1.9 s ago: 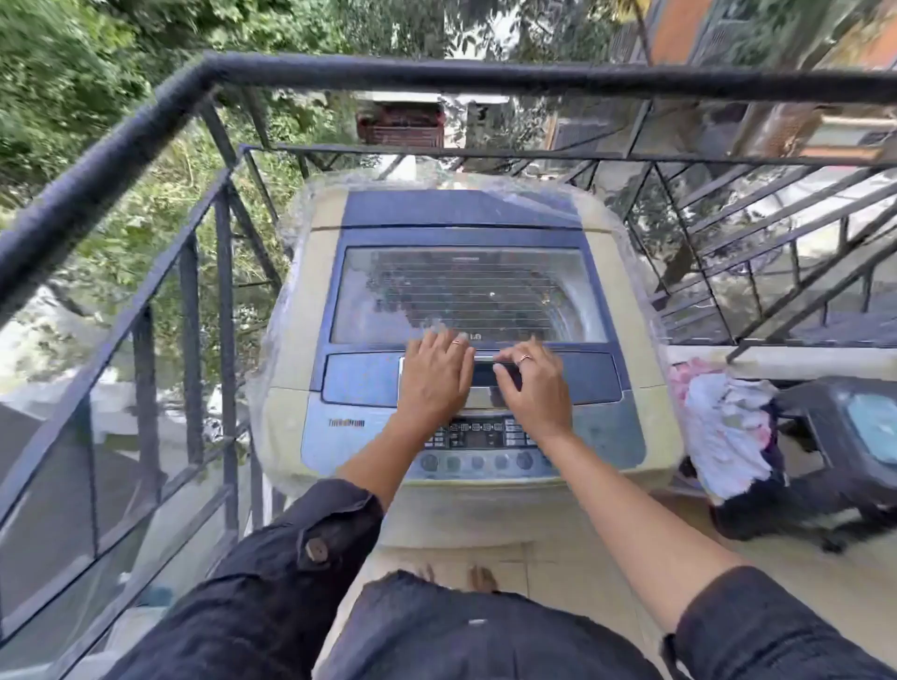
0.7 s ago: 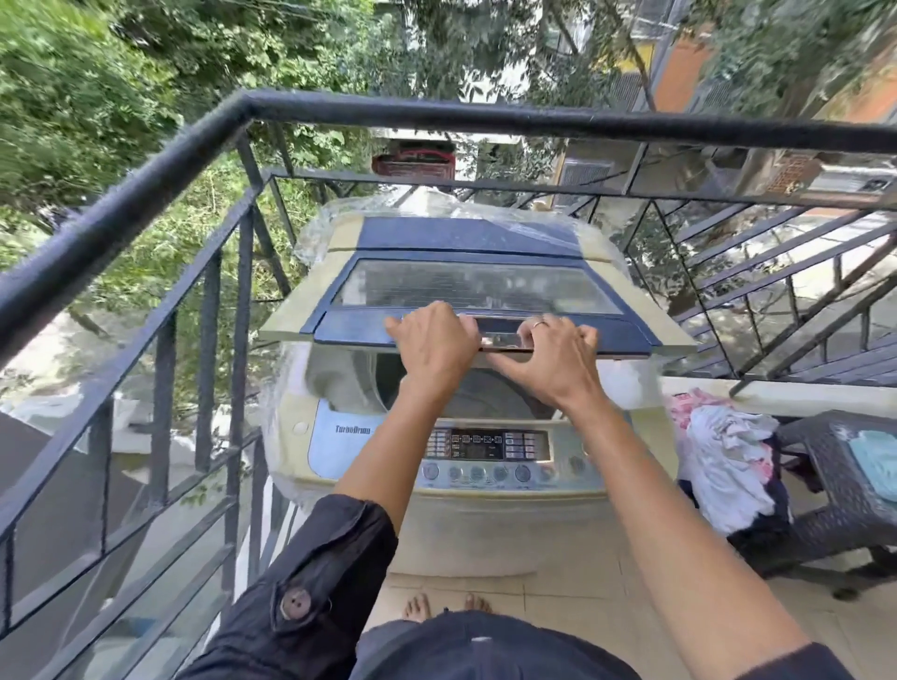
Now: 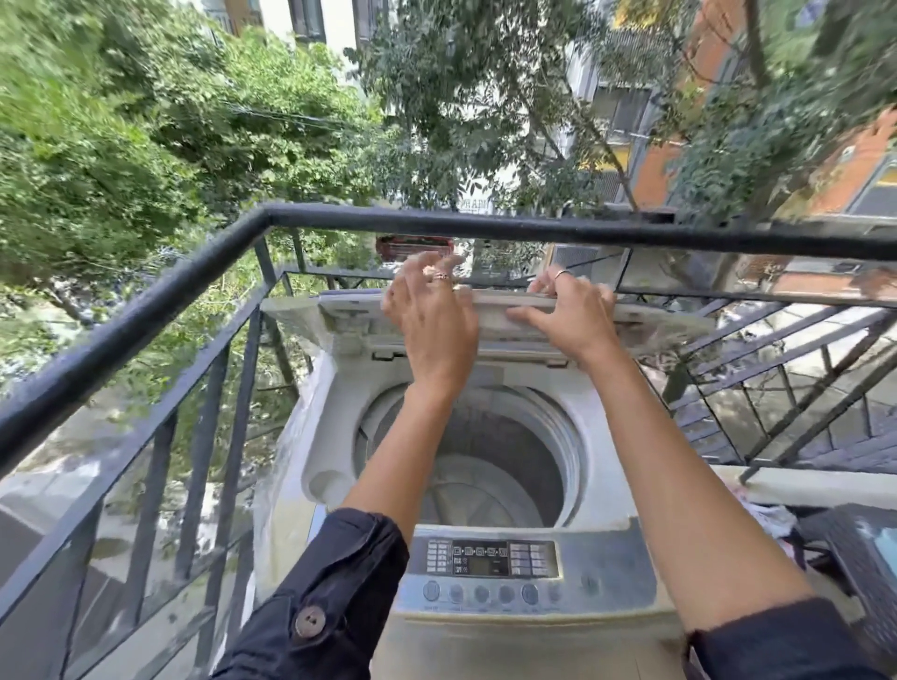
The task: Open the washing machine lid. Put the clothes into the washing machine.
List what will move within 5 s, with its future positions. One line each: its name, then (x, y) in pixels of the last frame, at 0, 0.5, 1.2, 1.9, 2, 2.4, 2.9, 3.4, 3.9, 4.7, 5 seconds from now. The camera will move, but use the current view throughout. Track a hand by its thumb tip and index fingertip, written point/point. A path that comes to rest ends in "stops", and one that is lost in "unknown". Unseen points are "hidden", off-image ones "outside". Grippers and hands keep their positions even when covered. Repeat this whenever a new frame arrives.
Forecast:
washing machine lid with window: (484, 320) (483, 306) (476, 291) (476, 294) (476, 294) (475, 287) (465, 284) stops
left hand: (461, 289)/(456, 267) (468, 241)/(466, 243) (452, 246)/(451, 195) (451, 265)/(446, 228) (451, 268)/(449, 236) (454, 266)/(441, 227) (461, 269)/(450, 248) (497, 331)/(498, 314) (628, 373)/(629, 380) (774, 433)/(762, 441) (770, 444)/(761, 447)
right hand: (504, 301)/(534, 286) (523, 248)/(532, 256) (523, 256)/(523, 224) (507, 264)/(538, 222) (509, 263)/(539, 221) (522, 261)/(544, 215) (531, 268)/(549, 239) (577, 331)/(578, 320) (685, 398)/(673, 387) (852, 463)/(839, 468) (846, 488)/(835, 493)

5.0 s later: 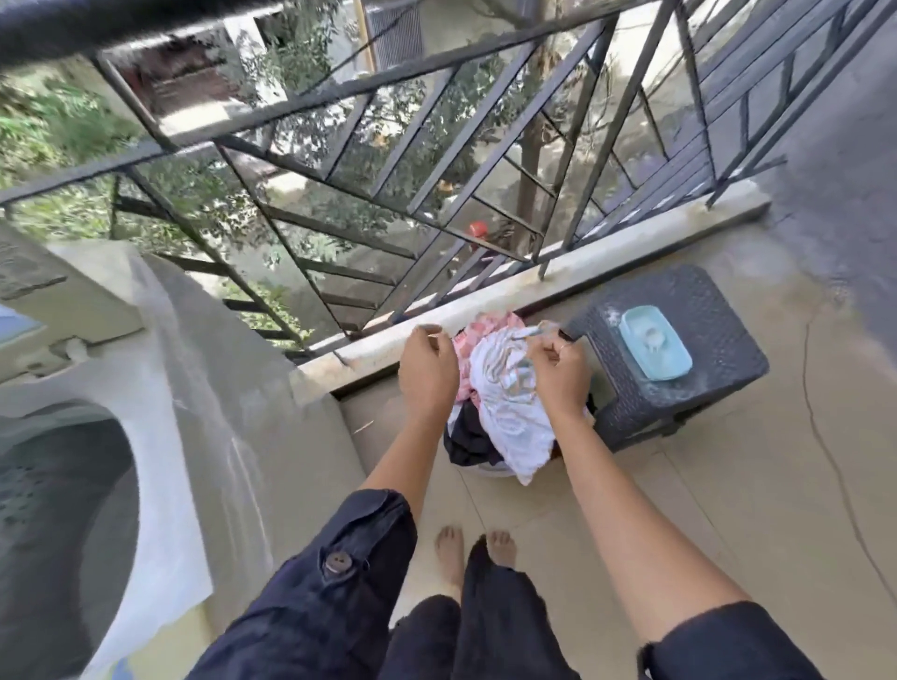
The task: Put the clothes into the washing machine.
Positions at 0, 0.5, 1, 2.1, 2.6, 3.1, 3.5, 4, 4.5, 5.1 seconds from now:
white garment: (512, 393) (512, 384) (511, 379) (513, 308) (318, 314) outside (79, 616) stops
left hand: (437, 330)/(438, 332) (481, 366)/(470, 366) (488, 352)/(497, 375) (476, 252)/(495, 257) (190, 285)/(210, 310) outside outside outside (321, 341)/(322, 316) (466, 324)/(434, 313)
right hand: (535, 344)/(530, 351) (495, 392)/(523, 355) (507, 381)/(516, 371) (579, 256)/(555, 274) unknown

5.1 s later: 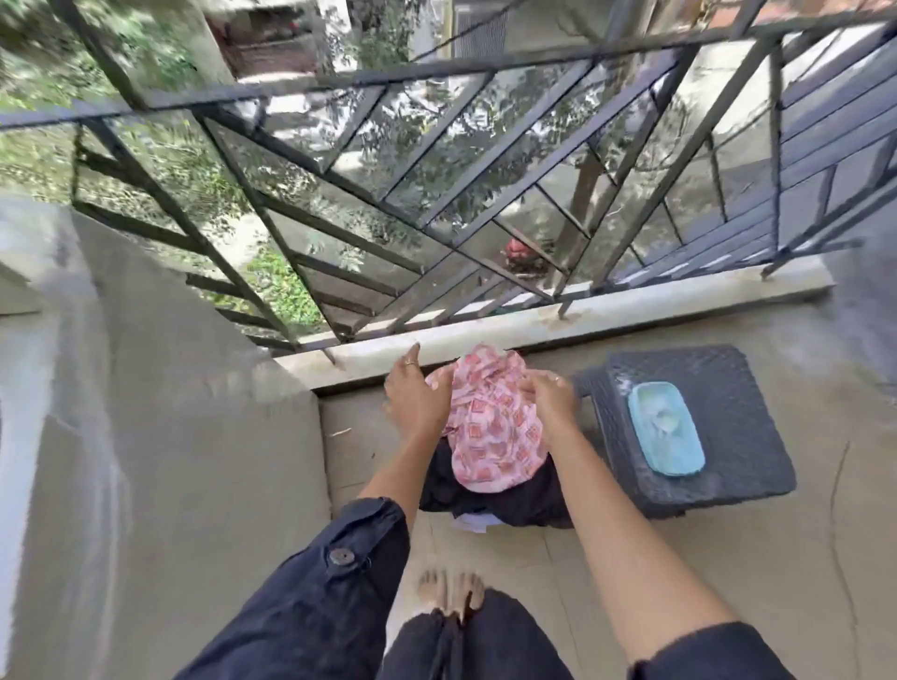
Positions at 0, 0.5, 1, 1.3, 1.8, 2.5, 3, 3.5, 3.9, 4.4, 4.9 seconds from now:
pink patterned garment: (491, 418) (482, 416) (491, 406) (504, 375) (477, 344) (5, 358) outside outside stops
left hand: (445, 367)/(414, 346) (467, 389)/(442, 378) (459, 384)/(461, 383) (445, 357)/(456, 358) (393, 277)/(422, 284) outside outside outside outside (92, 371)/(95, 350) (418, 325)/(407, 319)
right hand: (519, 378)/(513, 382) (489, 425)/(517, 409) (522, 400)/(519, 397) (548, 338)/(528, 352) (518, 254)/(484, 284) outside outside outside outside (182, 355)/(131, 360) (535, 343)/(519, 340)

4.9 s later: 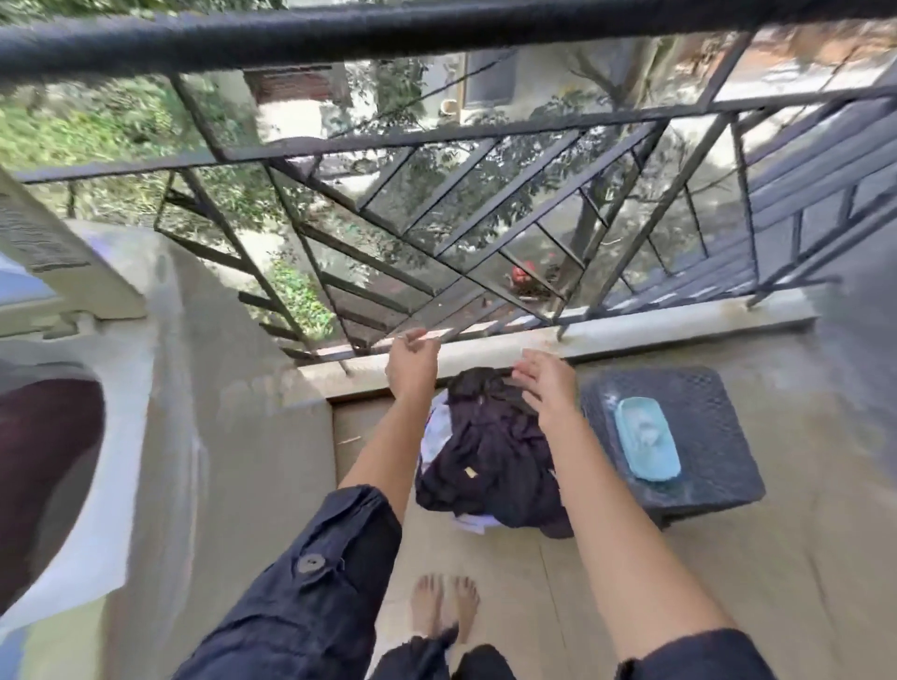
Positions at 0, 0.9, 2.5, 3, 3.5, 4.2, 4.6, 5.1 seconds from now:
plain dark brown garment: (491, 456) (505, 436) hidden hidden (49, 399) (4, 435) (66, 521) (66, 521)
left hand: (434, 339)/(425, 334) (490, 415)/(475, 408) unknown
right hand: (528, 355)/(516, 353) (490, 442)/(524, 426) unknown

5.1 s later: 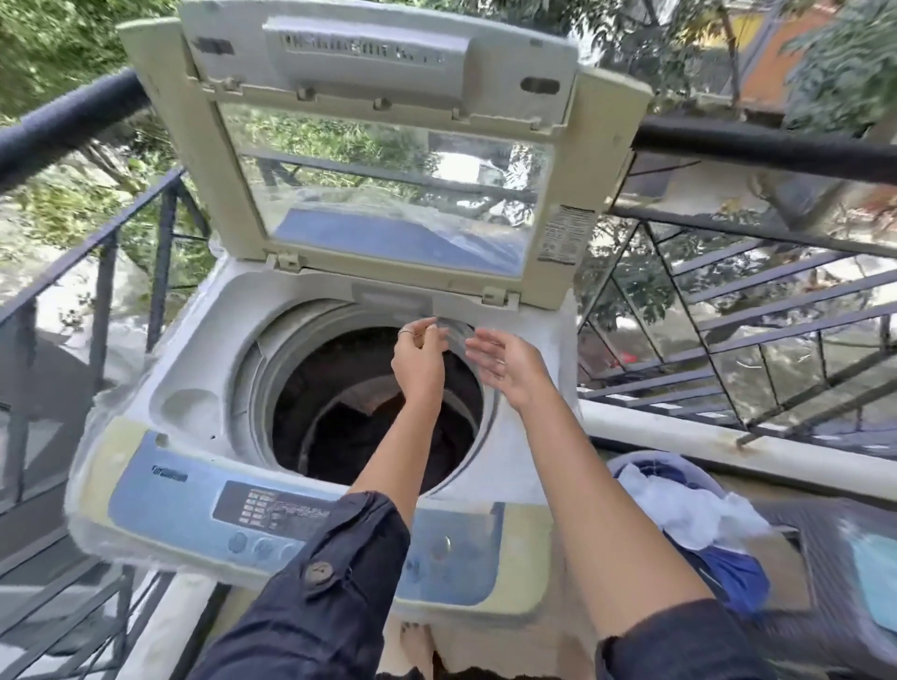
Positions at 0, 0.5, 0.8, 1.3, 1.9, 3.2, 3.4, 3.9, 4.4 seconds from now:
small white towel: (690, 510) (690, 510) (690, 510) (690, 510) (674, 508) outside (871, 393) (691, 338) (450, 343)
left hand: (430, 331)/(435, 323) (659, 363)/(667, 361) (724, 404)/(724, 402) (692, 462)/(683, 448) (668, 503)/(646, 488) (822, 359)/(794, 377) (804, 333)/(737, 352) (609, 268)/(590, 295) (413, 298)/(393, 297)
right hand: (486, 335)/(470, 336) (710, 389)/(717, 381) (796, 430)/(802, 422) (742, 489)/(746, 487) (683, 511)/(697, 506) (882, 398)/(867, 399) (846, 370)/(842, 374) (691, 302)/(689, 312) (480, 320)/(478, 325)

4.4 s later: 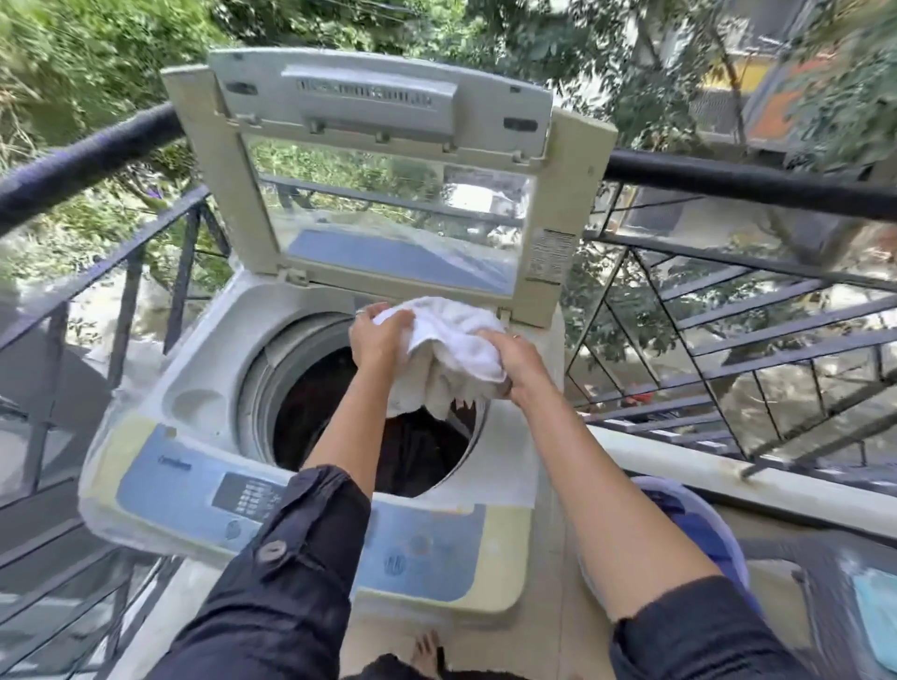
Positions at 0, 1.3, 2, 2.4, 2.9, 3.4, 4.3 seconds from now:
small white towel: (440, 351) (412, 460) stops
black garment with white piping: (652, 572) (652, 572) (652, 572) (651, 551) (654, 551) (743, 500) (747, 380)
left hand: (410, 310)/(392, 309) (680, 393)/(681, 401) (702, 475)/(702, 475) (640, 524)/(632, 526) (640, 518)/(629, 522) (716, 460)/(696, 470) (678, 309)/(662, 325)
right hand: (471, 332)/(470, 338) (725, 412)/(719, 412) (756, 511)/(739, 514) (649, 546)/(659, 546) (659, 553)/(656, 544) (746, 494)/(724, 496) (725, 346)/(714, 351)

